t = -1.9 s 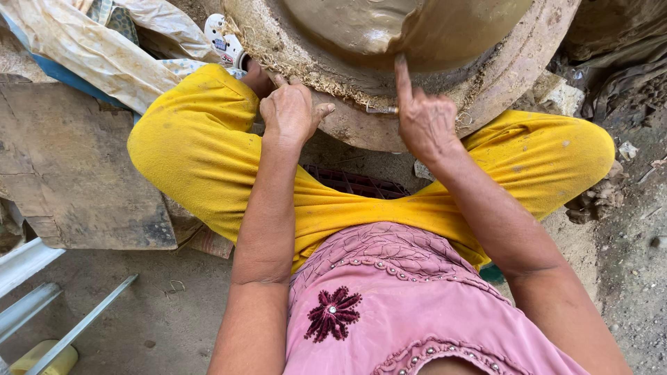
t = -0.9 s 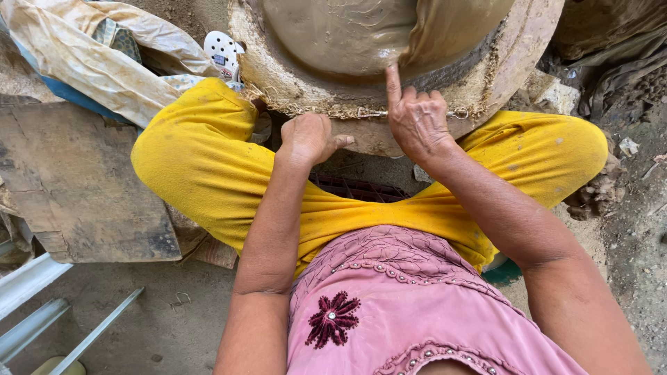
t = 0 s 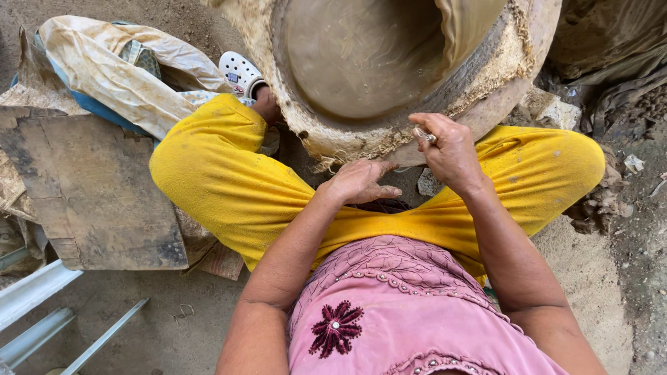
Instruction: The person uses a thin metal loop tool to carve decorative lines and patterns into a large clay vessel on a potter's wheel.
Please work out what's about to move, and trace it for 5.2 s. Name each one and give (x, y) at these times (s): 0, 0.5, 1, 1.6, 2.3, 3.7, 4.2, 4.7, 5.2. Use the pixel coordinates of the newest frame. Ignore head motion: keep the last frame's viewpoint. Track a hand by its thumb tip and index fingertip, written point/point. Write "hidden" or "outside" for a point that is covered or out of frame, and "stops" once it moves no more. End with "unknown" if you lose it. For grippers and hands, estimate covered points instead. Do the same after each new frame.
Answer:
wooden-handled wire loop tool: (432, 140) (454, 133) (421, 93) (411, 64) (405, 151) (402, 118) (413, 120) (435, 122) (429, 131)
large brown clay vessel: (388, 47) (398, 42) (414, 57) (425, 63) (438, 65) (408, 57) (406, 57) (407, 49) (407, 55)
round potter's wheel: (401, 63) (406, 48) (412, 60) (412, 63) (406, 74) (393, 84) stops
square burlap-covered board: (380, 68) (394, 61) (408, 75) (424, 78) (438, 83) (428, 81) (433, 86) stops
left hand: (400, 197)/(395, 163) (407, 201)/(405, 174) (402, 202)/(397, 176) (396, 194)/(389, 166) (382, 190)/(356, 163) (336, 144)/(305, 97) (351, 166)/(320, 119) (350, 177)/(326, 121) (354, 184)/(336, 127)
right hand: (415, 133)/(411, 116) (438, 129)/(434, 113) (425, 82)/(384, 48) (396, 53)/(355, 33) (391, 150)/(404, 101) (390, 112)/(435, 86) (401, 105)/(437, 77) (426, 104)/(463, 76) (425, 109)/(462, 89)

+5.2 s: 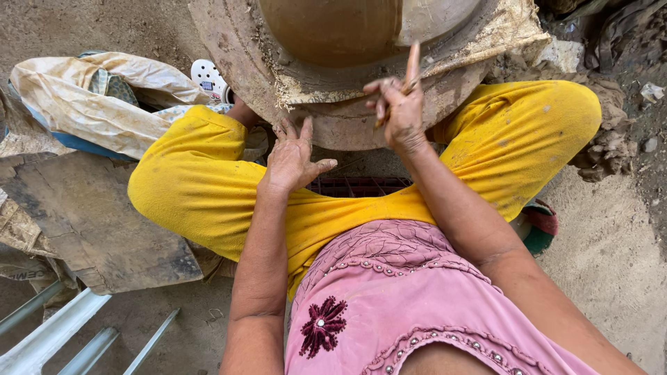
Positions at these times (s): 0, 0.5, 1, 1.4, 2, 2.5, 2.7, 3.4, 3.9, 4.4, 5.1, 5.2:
wooden-handled wire loop tool: (398, 98) (375, 94) (374, 86) (382, 87) (388, 83) (393, 78) (405, 82) (401, 84) (436, 98) (431, 111) (339, 74) (331, 73)
large brown clay vessel: (356, 23) (352, 26) (349, 27) (347, 29) (346, 29) (342, 30) (345, 27) (348, 29) (341, 9) stops
round potter's wheel: (349, 52) (345, 56) (346, 55) (347, 54) (351, 53) (350, 53) (350, 51) (355, 52) (345, 33) stops
square burlap-covered board: (394, 46) (391, 48) (384, 49) (375, 48) (367, 46) (355, 47) (351, 44) (345, 46) (339, 28) (331, 31) stops
left hand: (335, 168)/(305, 116) (340, 169)/(312, 118) (346, 175)/(322, 122) (352, 181)/(332, 131) (363, 181)/(346, 139) (379, 189)/(369, 150) (380, 194)/(372, 154) (338, 164)/(313, 154) (344, 146)/(340, 137) (304, 91)/(288, 68) (261, 62)/(218, 59) (262, 62)/(219, 60)
right hand: (386, 76)/(423, 45) (367, 77)/(399, 50) (360, 74)/(396, 44) (368, 73)/(402, 42) (371, 68)/(412, 35) (374, 69)/(418, 22) (390, 67)/(423, 33) (380, 72)/(414, 28) (472, 63)/(421, 102) (414, 111)/(402, 116) (327, 73)/(327, 73) (319, 75)/(321, 74)

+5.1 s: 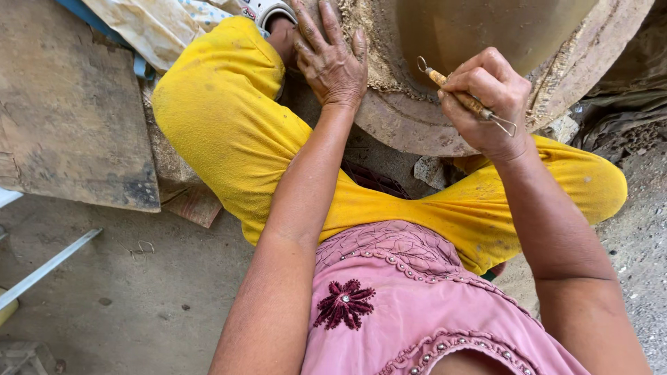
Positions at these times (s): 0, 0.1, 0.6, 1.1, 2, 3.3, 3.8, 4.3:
wooden-handled wire loop tool: (464, 98) (455, 93) (450, 85) (445, 84) (441, 84) (475, 79) (487, 76) (501, 72)
large brown clay vessel: (485, 31) (485, 31) (485, 31) (485, 31) (485, 31) (493, 36) (504, 34) (504, 38)
round potter's wheel: (474, 57) (474, 57) (474, 57) (474, 57) (474, 57) (479, 60) (489, 57) (491, 61)
square burlap-covered board: (469, 50) (469, 50) (469, 50) (469, 50) (469, 50) (476, 52) (485, 49) (489, 53)
right hand: (448, 89)/(453, 90) (439, 86)/(446, 88) (434, 79)/(442, 80) (431, 78)/(437, 77) (426, 79)/(434, 78) (456, 76)/(464, 75) (470, 75)/(476, 74) (484, 70)/(489, 71)

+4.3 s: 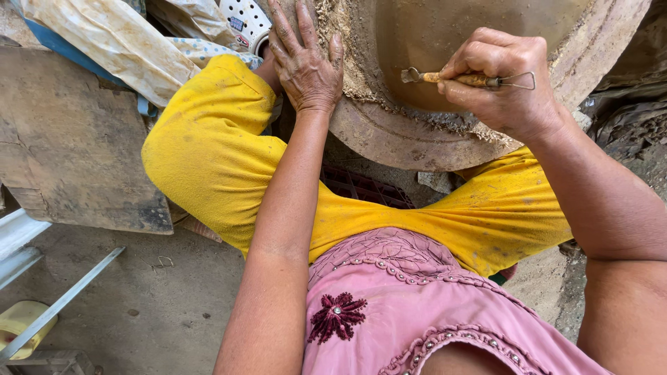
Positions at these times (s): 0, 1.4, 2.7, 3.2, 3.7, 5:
wooden-handled wire loop tool: (466, 79) (511, 73) (535, 85) (559, 93) (565, 108) (587, 121)
large brown clay vessel: (471, 40) (473, 50) (472, 53) (468, 55) (465, 65) (447, 77)
round potter's wheel: (461, 65) (466, 71) (465, 75) (465, 77) (460, 86) (445, 96)
square burlap-covered board: (456, 57) (462, 67) (461, 70) (458, 70) (454, 79) (437, 89)
left hand: (334, 32)/outside (334, 23)/outside (332, 14)/outside (327, 15)/outside (328, 11)/outside (331, 4)/outside
right hand: (449, 78)/(454, 79) (478, 74)/(489, 70) (501, 82)/(515, 78) (531, 87)/(545, 85) (540, 101)/(557, 98) (574, 122)/(585, 116)

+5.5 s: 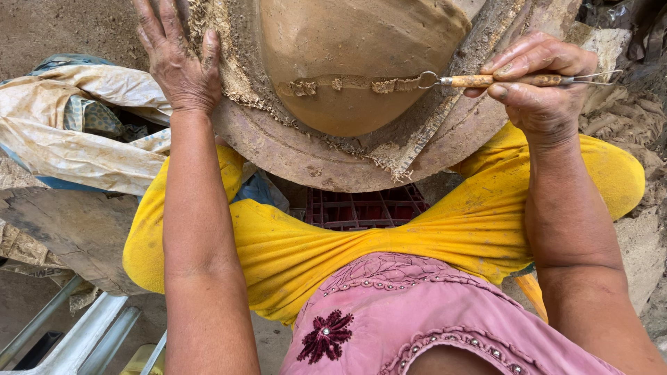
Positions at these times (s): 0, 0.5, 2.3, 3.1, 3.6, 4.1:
wooden-handled wire loop tool: (509, 80) (515, 83) (522, 134) (479, 205) (485, 213) (477, 219)
large brown clay vessel: (360, 57) (362, 62) (327, 91) (310, 329) stops
round potter's wheel: (372, 77) (372, 81) (354, 118) (314, 350) stops
square burlap-covered board: (357, 73) (359, 77) (341, 106) (304, 332) stops
left hand: (214, 35)/outside (209, 31)/outside outside/(160, 1) (305, 49)/(293, 32) (311, 5)/outside unknown
right hand: (498, 86)/(505, 74) (502, 91)/(512, 76) (500, 142)/(507, 127) (459, 195)/(465, 198) (463, 205)/(472, 207) (452, 205)/(462, 206)

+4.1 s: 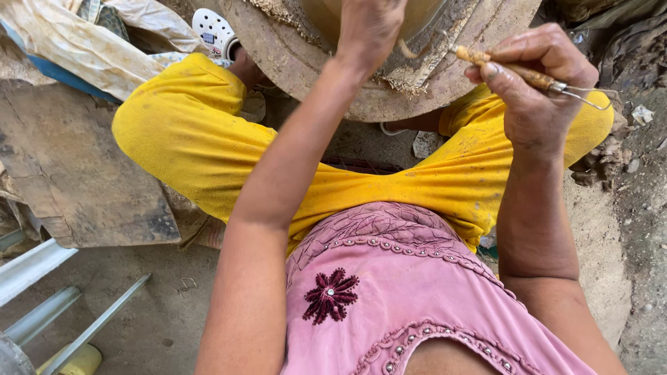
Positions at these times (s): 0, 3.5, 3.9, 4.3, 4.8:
wooden-handled wire loop tool: (513, 71) hidden hidden outside (625, 235)
right hand: (489, 56)/(499, 57) (666, 350)/outside (660, 353)/(666, 344) outside (609, 235)/(570, 205)

